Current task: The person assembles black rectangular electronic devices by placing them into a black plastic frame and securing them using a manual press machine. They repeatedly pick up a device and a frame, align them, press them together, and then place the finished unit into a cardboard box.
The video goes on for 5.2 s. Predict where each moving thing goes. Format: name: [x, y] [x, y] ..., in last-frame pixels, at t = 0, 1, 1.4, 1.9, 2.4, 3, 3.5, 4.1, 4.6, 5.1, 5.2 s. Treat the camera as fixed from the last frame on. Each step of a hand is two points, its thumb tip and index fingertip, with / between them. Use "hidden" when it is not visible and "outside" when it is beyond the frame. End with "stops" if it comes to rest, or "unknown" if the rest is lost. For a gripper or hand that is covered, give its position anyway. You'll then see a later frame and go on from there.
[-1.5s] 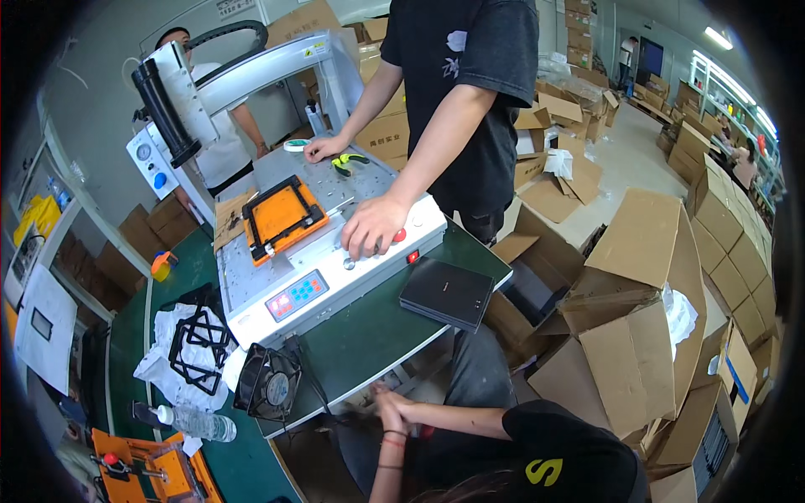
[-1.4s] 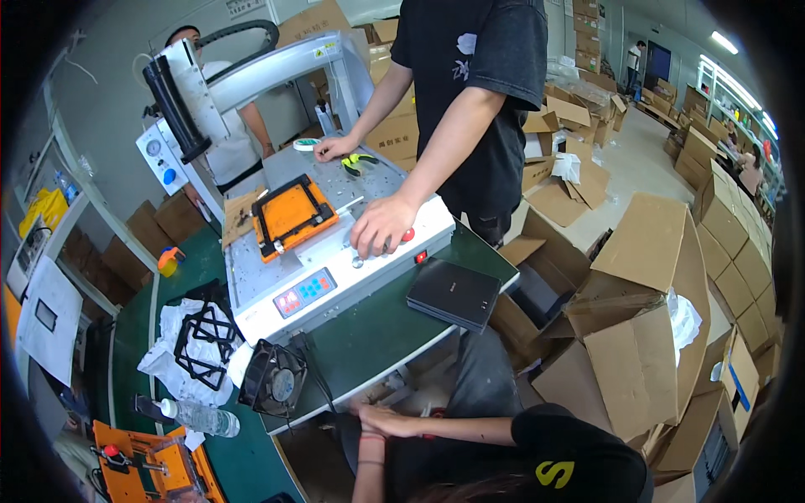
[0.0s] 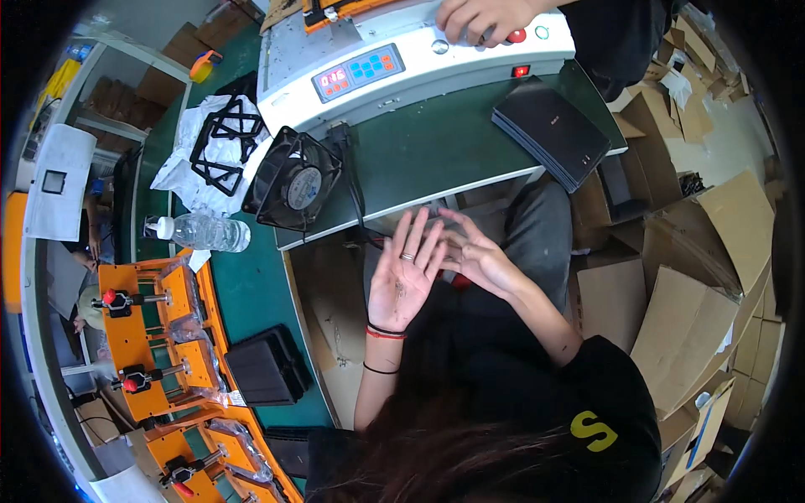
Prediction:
left hand: [386, 238]/[411, 209] [478, 268]/[478, 232] [418, 249]/[452, 236] [422, 261]/[414, 231] [321, 263]/[368, 207] [318, 298]/[318, 272] [341, 275]/[348, 276] [294, 310]/[366, 257] [349, 289]/[383, 249] [408, 268]/[411, 247] [400, 264]/[415, 238]
right hand: [459, 236]/[438, 214] [462, 238]/[423, 227] [501, 260]/[432, 227] [450, 279]/[421, 252] [459, 231]/[435, 207] [479, 256]/[446, 233] [487, 250]/[450, 229] [485, 228]/[432, 219] [468, 248]/[419, 234] [432, 274]/[418, 258] [419, 298]/[400, 272]

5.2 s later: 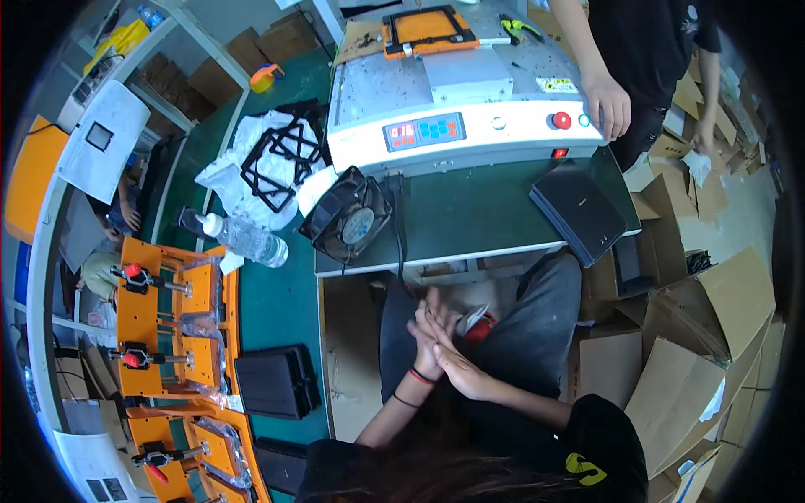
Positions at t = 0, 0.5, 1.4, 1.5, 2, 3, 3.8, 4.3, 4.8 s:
black tablet back panel: [580, 210] [580, 210] [580, 210] [585, 213] [608, 224] [583, 208] stops
black rectangular plastic frame: hidden hidden hidden hidden hidden hidden [733, 384] [666, 314] [511, 244]
left hand: [424, 311]/[441, 290] [443, 298]/[445, 294] [479, 330]/[481, 318] [481, 334]/[483, 323] [481, 335]/[488, 325] [511, 300]/[517, 301] [521, 316]/[530, 313] [622, 312]/[616, 228] [435, 181]/[452, 184]
right hand: [439, 343]/[424, 318] [541, 308]/[526, 268] [588, 268]/[606, 220] [589, 274]/[607, 226] [616, 278]/[627, 231] [675, 345]/[680, 340] [752, 390]/[752, 388] [708, 335]/[712, 311] [585, 280]/[574, 259]

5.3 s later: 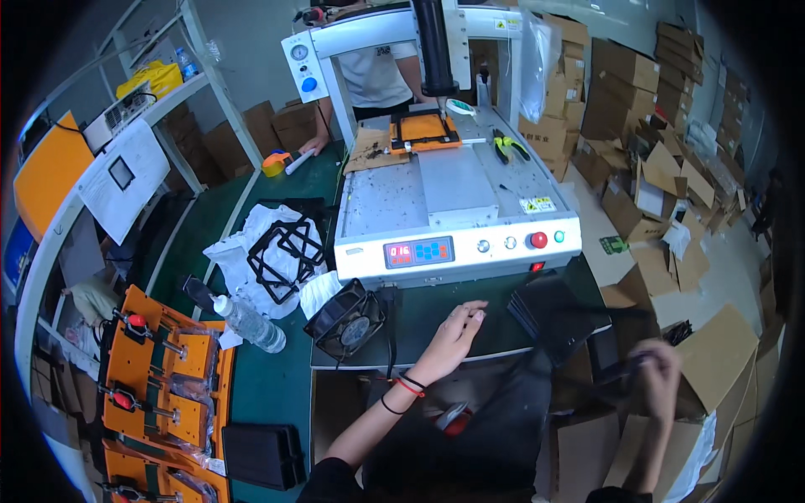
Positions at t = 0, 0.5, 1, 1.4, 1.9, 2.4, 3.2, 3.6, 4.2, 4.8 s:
black rectangular plastic frame: [604, 365] [742, 370] [735, 354] [731, 350] [736, 338] [717, 330] [684, 357] stops
left hand: [478, 315]/[484, 307] [470, 320]/[475, 312] [465, 319]/[471, 311] [466, 319]/[473, 315] [465, 319]/[473, 319] [464, 319]/[471, 320] [470, 325]/[475, 325] [470, 332]/[473, 327] [473, 373]/[471, 342] [507, 404]/[526, 398]
right hand: [647, 358]/[641, 356] [747, 390]/[747, 383] [753, 352]/[753, 348] [745, 346]/[745, 348] [748, 343]/[746, 346] [735, 332]/[733, 333] [707, 358]/[706, 358] stops

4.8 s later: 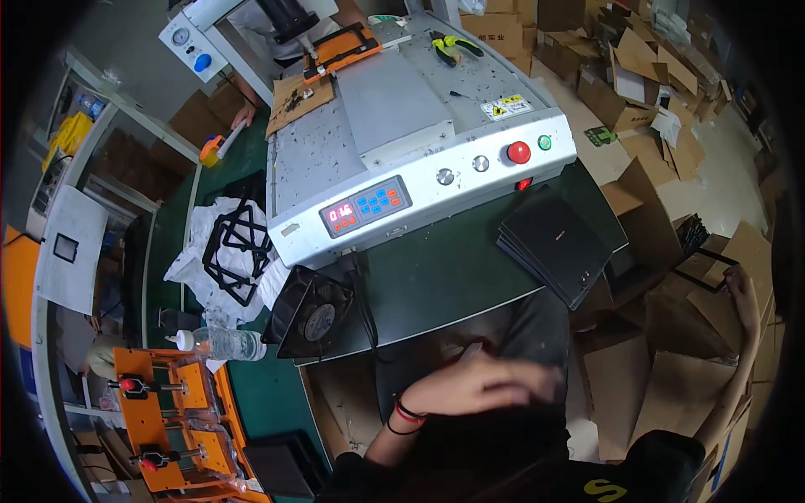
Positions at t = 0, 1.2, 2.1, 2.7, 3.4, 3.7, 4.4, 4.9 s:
black rectangular plastic frame: [340, 49] [340, 49] [340, 49] [340, 49] [340, 49] [340, 49] [340, 49] [350, 74]
left hand: [514, 377]/[536, 364] [428, 260]/[438, 265] [430, 259]/[438, 265] [427, 259]/[437, 265] [428, 260]/[439, 264] [414, 254]/[415, 241] [302, 67]/[300, 83] [358, 62]/[306, 78]
right hand: [730, 277]/[729, 269] [732, 278]/[728, 275] [732, 277]/[727, 274] [732, 277]/[727, 275] [732, 277]/[727, 273] [732, 275]/[728, 272] [728, 282]/[725, 275] [724, 288]/[722, 284]

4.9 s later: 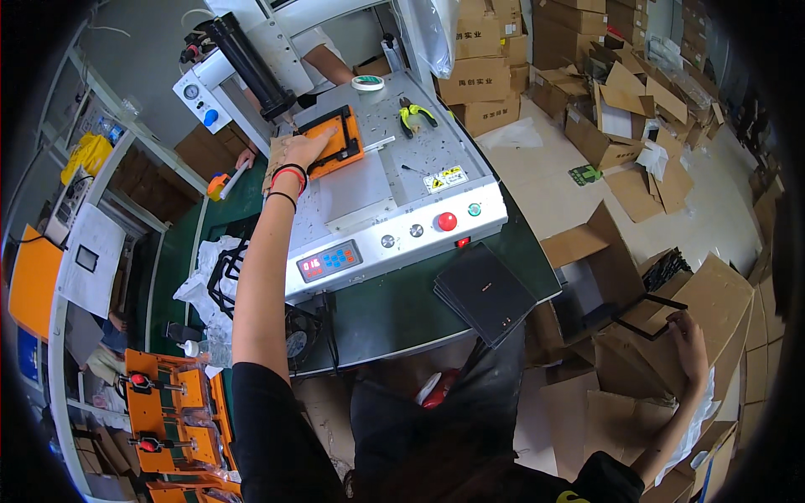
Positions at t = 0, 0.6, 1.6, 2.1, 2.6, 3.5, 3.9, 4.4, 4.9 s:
black tablet back panel: [487, 292] [487, 292] [487, 292] [487, 292] [487, 292] [487, 292] [487, 292] [486, 296] [375, 358]
black rectangular plastic frame: [326, 141] [324, 145] [218, 366] [238, 375] [274, 379] [385, 388] [366, 408] [355, 386] [364, 362]
black rectangular plastic frame: [650, 317] [648, 314] [341, 156] [331, 166] [321, 157] stops
left hand: [332, 130]/[292, 139] [353, 137]/[301, 139] [257, 416]/[194, 361] [272, 421]/[223, 372] [302, 428]/[251, 365] [311, 407]/[426, 401] [316, 429]/[424, 392] [326, 414]/[401, 352] [344, 391]/[390, 333]
right hand: [673, 324]/[672, 320] [673, 322]/[671, 319] [342, 178]/[343, 165] [328, 202]/[331, 188] [487, 222]/[481, 201] [465, 343]/[356, 298] [449, 346]/[469, 294] [491, 327]/[508, 277] [388, 418]/[388, 367]

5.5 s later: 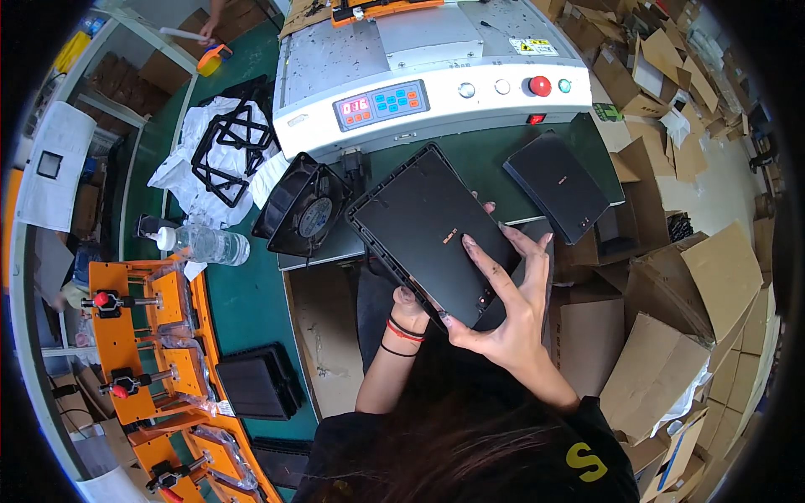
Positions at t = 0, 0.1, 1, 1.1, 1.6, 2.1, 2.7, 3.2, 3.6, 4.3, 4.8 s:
black tablet back panel: [435, 234] [435, 234] [359, 251] [326, 278] [279, 402] [259, 386] [260, 450] [258, 454] [256, 452] hidden hidden
black rectangular plastic frame: [431, 236] [431, 236] [348, 266] [314, 298] [267, 433] [240, 412] [255, 461] [251, 464] [251, 461] hidden hidden
red-handled toggle clamp lever: hidden hidden [170, 495] [170, 495] [170, 495] [114, 467] [132, 478] stops
left hand: [389, 300]/[455, 192] [386, 298]/[456, 193] [348, 320]/[393, 217] [291, 352]/[331, 235] outside/[235, 424] [111, 458]/[106, 471] outside [231, 489]/[239, 482] [230, 489]/[231, 482] [222, 497]/[224, 477] [226, 498]/[228, 479]
right hand: [450, 318]/[473, 247] [449, 318]/[472, 246] [418, 290]/[396, 243] [410, 278]/[382, 232] [332, 399]/[304, 391] [275, 411]/[260, 406] [254, 455]/[249, 450] [249, 454]/[247, 448] [252, 451]/[252, 445] [253, 456]/[234, 451] [249, 450]/[228, 448]

